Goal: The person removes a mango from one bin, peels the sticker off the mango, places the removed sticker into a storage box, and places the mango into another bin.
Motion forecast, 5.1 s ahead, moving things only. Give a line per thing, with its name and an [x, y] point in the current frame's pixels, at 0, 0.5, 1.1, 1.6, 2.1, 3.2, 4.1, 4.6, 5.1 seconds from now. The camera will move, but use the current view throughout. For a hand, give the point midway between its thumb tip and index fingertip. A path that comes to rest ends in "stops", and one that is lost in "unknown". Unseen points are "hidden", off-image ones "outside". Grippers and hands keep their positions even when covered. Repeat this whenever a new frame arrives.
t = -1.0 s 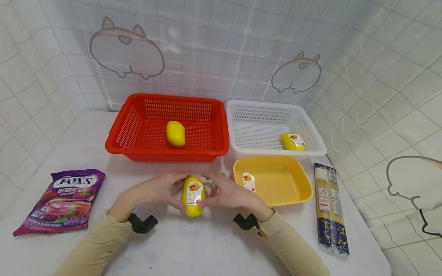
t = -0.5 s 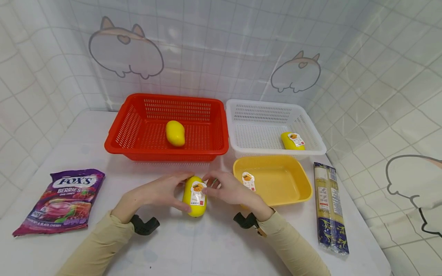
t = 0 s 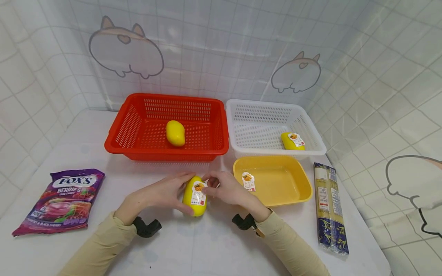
white fruit sticker: [199, 193] [200, 194] [200, 194] [200, 194] [199, 193] [199, 194] [208, 186] [213, 182] [218, 181]
right hand: [195, 188] [196, 188] [196, 188] [196, 188] [196, 186] [195, 188] [204, 179] [210, 177] [216, 177]

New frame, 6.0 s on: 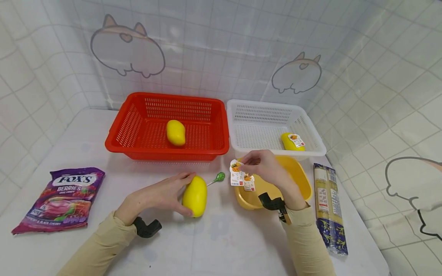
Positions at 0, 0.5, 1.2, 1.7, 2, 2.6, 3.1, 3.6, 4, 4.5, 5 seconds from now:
white fruit sticker: [237, 172] [246, 169] [255, 173] [261, 176] [262, 178] [264, 182] stops
right hand: [234, 168] [244, 165] [253, 169] [259, 172] [259, 174] [261, 177] stops

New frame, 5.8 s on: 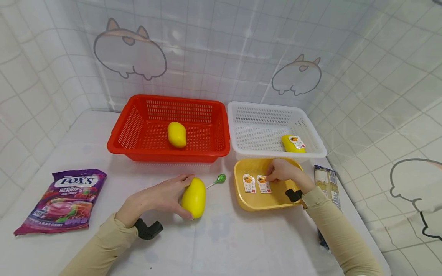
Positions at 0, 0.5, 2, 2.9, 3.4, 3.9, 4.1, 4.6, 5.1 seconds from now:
left hand: [187, 197] [188, 198] [186, 197] [187, 197] [187, 196] [186, 195] [185, 195] [169, 181] [149, 154]
right hand: [261, 179] [262, 179] [227, 175] [193, 187] [187, 191] stops

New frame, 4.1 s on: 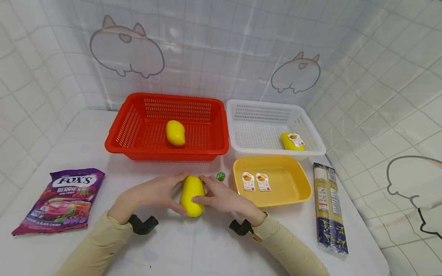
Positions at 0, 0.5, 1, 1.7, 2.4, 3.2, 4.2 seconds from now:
left hand: [184, 193] [168, 180] [147, 153] [106, 134] stops

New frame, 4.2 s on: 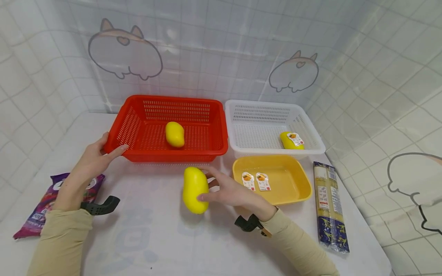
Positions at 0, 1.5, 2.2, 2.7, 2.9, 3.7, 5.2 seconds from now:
yellow mango: [195, 190] [195, 164] [193, 151] [190, 142] [190, 140] [189, 131] [189, 126]
right hand: [189, 184] [190, 157] [187, 142] [185, 134] [184, 132] [182, 123] [181, 118]

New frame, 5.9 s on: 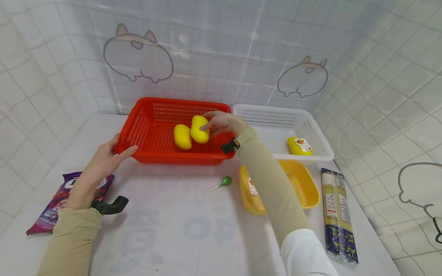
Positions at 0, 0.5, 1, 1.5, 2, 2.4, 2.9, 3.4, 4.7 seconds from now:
yellow mango: [200, 130] [200, 133] [198, 137] stops
right hand: [194, 122] [193, 127] [191, 131] [190, 132] [190, 132] [190, 132] [190, 131] [191, 129] [195, 116]

